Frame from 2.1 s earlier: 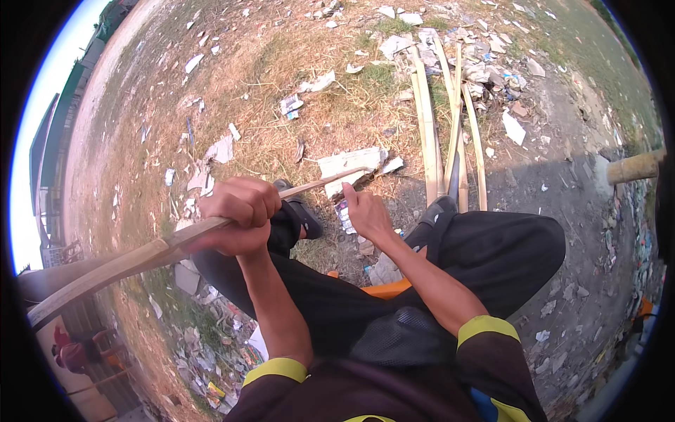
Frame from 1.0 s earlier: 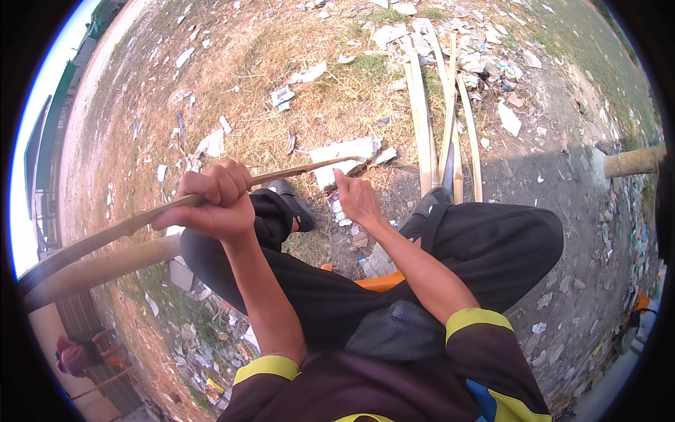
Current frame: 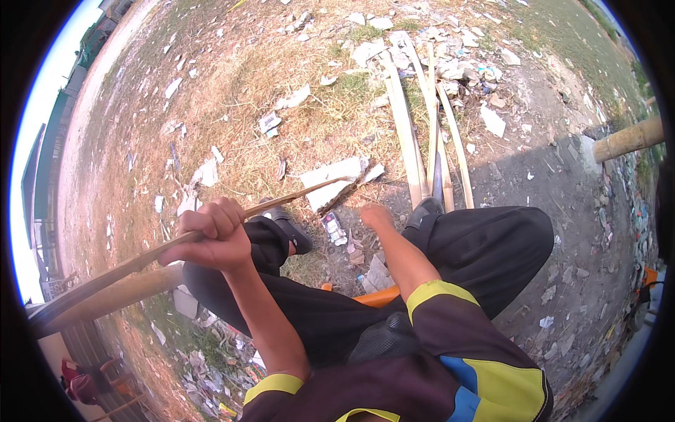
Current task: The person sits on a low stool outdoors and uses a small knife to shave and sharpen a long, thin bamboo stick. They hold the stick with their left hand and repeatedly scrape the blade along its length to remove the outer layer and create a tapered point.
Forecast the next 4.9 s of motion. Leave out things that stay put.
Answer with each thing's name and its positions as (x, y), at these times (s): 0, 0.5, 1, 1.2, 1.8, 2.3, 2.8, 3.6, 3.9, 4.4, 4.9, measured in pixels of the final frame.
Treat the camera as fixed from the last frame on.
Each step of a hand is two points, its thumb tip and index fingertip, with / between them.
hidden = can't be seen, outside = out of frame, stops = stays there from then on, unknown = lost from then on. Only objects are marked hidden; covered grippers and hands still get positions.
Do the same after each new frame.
long thin bamboo stick: (188, 238) (186, 252) (183, 244) (182, 225) (191, 237) (186, 238) (187, 241) (180, 234) (181, 234) (184, 236) (178, 230)
small knife with green handle: (361, 209) (314, 205) (353, 218) (336, 183) (322, 195) (325, 193) (330, 195) (334, 202) (331, 187) (351, 188) (406, 193)
left hand: (160, 264)/(208, 232) (162, 272)/(220, 248) (166, 261)/(219, 242) (166, 239)/(226, 222) (172, 264)/(228, 235) (165, 265)/(218, 234) (159, 271)/(214, 242) (153, 262)/(203, 233) (150, 262)/(203, 233) (155, 269)/(211, 235) (154, 255)/(199, 226)
right hand: (362, 199)/(373, 205) (319, 209)/(334, 233) (350, 207)/(366, 223) (338, 187)/(348, 208) (325, 200)/(335, 223) (329, 195)/(339, 221) (332, 198)/(341, 221) (336, 206)/(342, 229) (334, 188)/(342, 213) (354, 191)/(363, 205) (391, 202)/(397, 203)

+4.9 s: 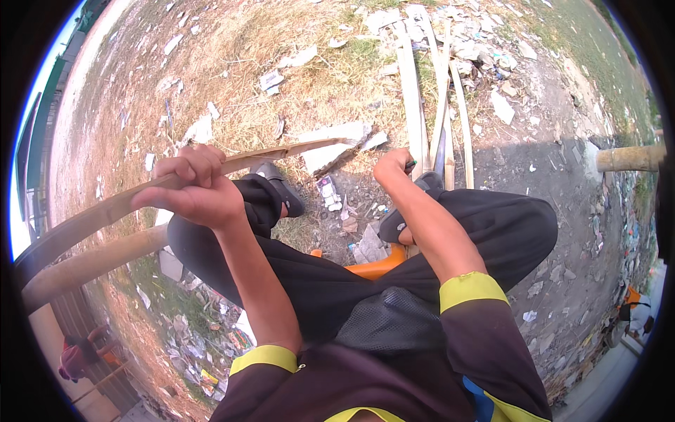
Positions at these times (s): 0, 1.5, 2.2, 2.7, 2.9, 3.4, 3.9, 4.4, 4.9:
small knife with green handle: (407, 165) (302, 153) (327, 151) (316, 154) (320, 156) (319, 154) (316, 149) (375, 182) (326, 147)
left hand: (135, 212)/(187, 179) (128, 213)/(179, 189) (141, 220)/(203, 191) (134, 215)/(196, 185) (129, 220)/(185, 191) (138, 216)/(195, 185) (132, 209)/(184, 180) (133, 201)/(183, 176) (135, 190)/(194, 170)
right hand: (392, 172)/(397, 173) (308, 159)/(319, 180) (332, 154)/(339, 177) (321, 160)/(325, 184) (319, 159)/(327, 187) (322, 157)/(328, 181) (320, 154)/(328, 179) (373, 162)/(381, 172) (327, 150)/(335, 168)

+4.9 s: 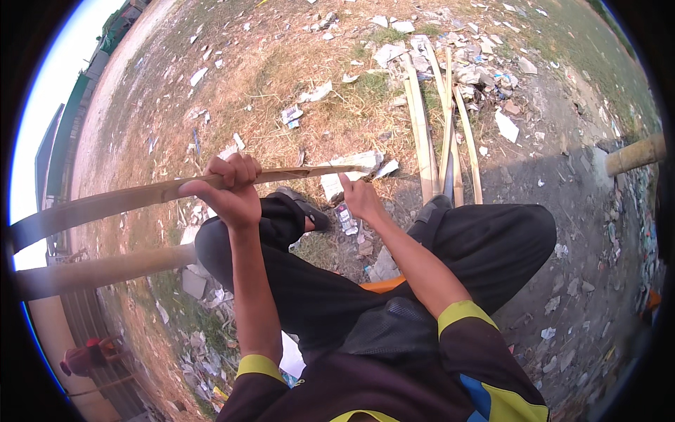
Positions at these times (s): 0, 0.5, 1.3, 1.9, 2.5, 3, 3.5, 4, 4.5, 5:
long thin bamboo stick: (195, 183) (206, 194) (204, 203) (205, 195) (200, 189) (203, 196) (204, 195) (205, 194) (204, 191) (208, 189)
small knife with green handle: (341, 174) (359, 173) (324, 177) (348, 185) (355, 171) (329, 179) (347, 181) (337, 181) (348, 177) (355, 182)
left hand: (178, 192)/(226, 183) (175, 210)/(227, 192) (176, 225)/(228, 204) (178, 217)/(230, 199) (178, 208)/(227, 190) (177, 216)/(230, 199) unknown
right hand: (341, 176)/(350, 193) (359, 172)/(371, 190) (330, 181)/(342, 206) (349, 184)/(359, 210) (359, 176)/(365, 195) (336, 181)/(346, 208) (348, 180)/(355, 208) (340, 184)/(346, 208) (349, 179)/(358, 201) (356, 181)/(362, 201)

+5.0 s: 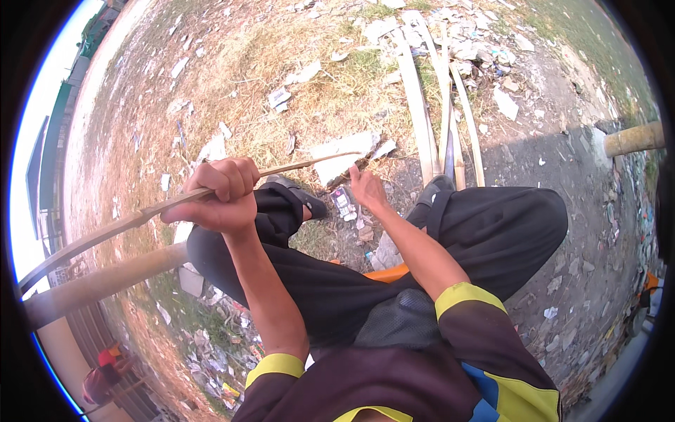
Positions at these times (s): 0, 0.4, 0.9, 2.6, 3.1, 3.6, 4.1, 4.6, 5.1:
long thin bamboo stick: (190, 195) (190, 198) (179, 195) (168, 201) (172, 191) (177, 190) (177, 189) (178, 184) (185, 186)
small knife with green handle: (351, 166) (368, 181) (318, 159) (319, 162) (321, 157) (344, 162) (335, 152) (344, 152) (378, 166)
left hand: (159, 227)/(220, 198) (158, 230)/(219, 198) (156, 210)/(204, 188) (166, 199)/(209, 183) (166, 193)/(210, 179) (169, 191)/(213, 178) (167, 191)/(212, 178) (160, 192)/(207, 179) (166, 194)/(211, 180)
right hand: (352, 165)/(359, 186) (369, 176)/(380, 192) (324, 161)/(329, 190) (321, 166)/(333, 188) (326, 161)/(337, 181) (341, 160)/(353, 183) (341, 154)/(351, 175) (347, 154)/(356, 170) (378, 162)/(383, 176)

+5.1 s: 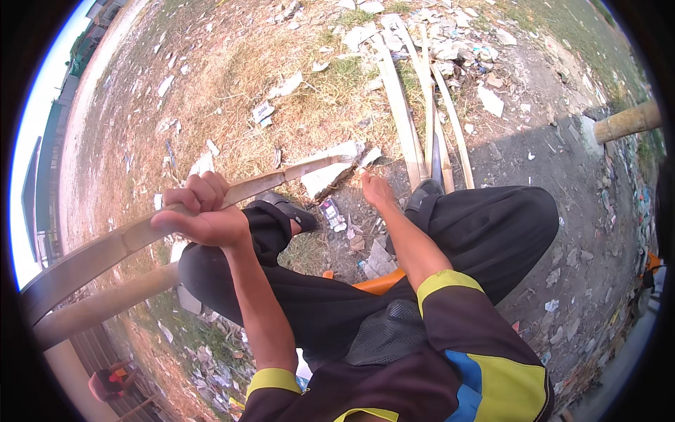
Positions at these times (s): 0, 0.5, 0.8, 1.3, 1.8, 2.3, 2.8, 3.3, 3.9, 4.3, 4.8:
long thin bamboo stick: (169, 214) (173, 215) (163, 225) (177, 217) (181, 222) (182, 218) (185, 222) (180, 211) (184, 207) stops
small knife with green handle: (364, 175) (330, 161) (362, 182) (318, 161) (316, 181) (324, 176) (323, 174) (311, 180) (320, 175) (324, 175) (326, 174)
left hand: (151, 224)/(194, 207) (155, 228)/(196, 208) (155, 231)/(196, 213) (160, 240)/(215, 210) (171, 238)/(224, 218) (168, 238)/(221, 216) (166, 252)/(223, 222) (162, 240)/(224, 204) (159, 239)/(221, 205) (162, 238)/(226, 207) (153, 233)/(215, 203)
right hand: (364, 171)/(370, 185) (332, 163)/(345, 176) (362, 176)/(371, 188) (320, 165)/(331, 184) (322, 182)/(330, 199) (325, 178)/(334, 197) (326, 177)/(335, 199) (317, 184)/(330, 205) (323, 177)/(334, 202) (327, 176)/(336, 200) (328, 175)/(335, 196)

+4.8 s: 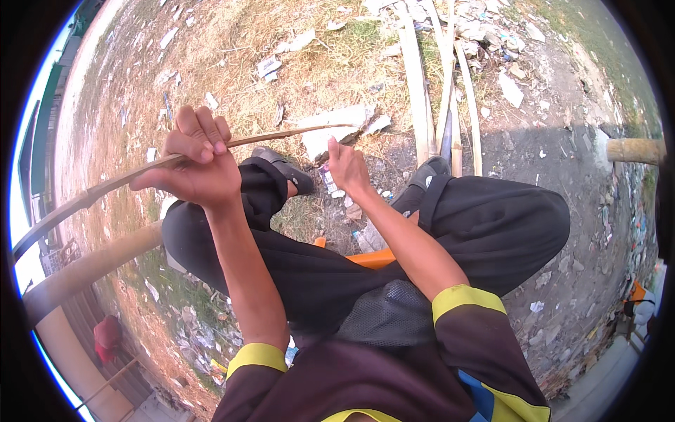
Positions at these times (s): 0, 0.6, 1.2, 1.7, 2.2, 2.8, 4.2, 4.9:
long thin bamboo stick: (167, 161) (162, 162) (166, 172) (167, 166) (168, 167) (164, 171) (159, 167) (166, 143)
small knife with green handle: (331, 136) (343, 140) (321, 125) (320, 136) (318, 137) (327, 136) (354, 135) (318, 130)
left hand: (131, 196)/(203, 161) (134, 199)/(209, 158) (145, 202)/(221, 164) (147, 195)/(221, 159) (142, 198)/(217, 157) (158, 190)/(225, 154) (143, 185)/(205, 147) (189, 132)/(188, 113)
right hand: (333, 138)/(338, 160) (347, 140)/(353, 158) (329, 129)/(334, 159) (321, 143)/(325, 165) (322, 141)/(327, 167) (332, 139)/(336, 162) (357, 133)/(367, 149) (326, 134)/(330, 164)

